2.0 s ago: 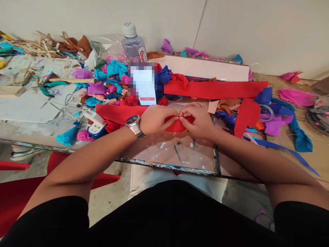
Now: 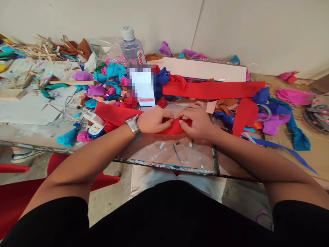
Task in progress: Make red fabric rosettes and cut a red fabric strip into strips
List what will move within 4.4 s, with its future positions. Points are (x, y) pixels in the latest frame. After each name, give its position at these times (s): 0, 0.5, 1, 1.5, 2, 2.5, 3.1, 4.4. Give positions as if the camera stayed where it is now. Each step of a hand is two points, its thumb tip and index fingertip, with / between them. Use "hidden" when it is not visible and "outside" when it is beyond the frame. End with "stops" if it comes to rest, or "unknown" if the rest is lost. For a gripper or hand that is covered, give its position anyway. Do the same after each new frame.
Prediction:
right hand: (180, 121)/(179, 122) (177, 121)/(177, 122) (177, 121)/(177, 123) (177, 119)/(176, 120) (178, 118)/(176, 118) (177, 121)/(176, 119) (177, 129)/(174, 118) (178, 120)/(176, 121)

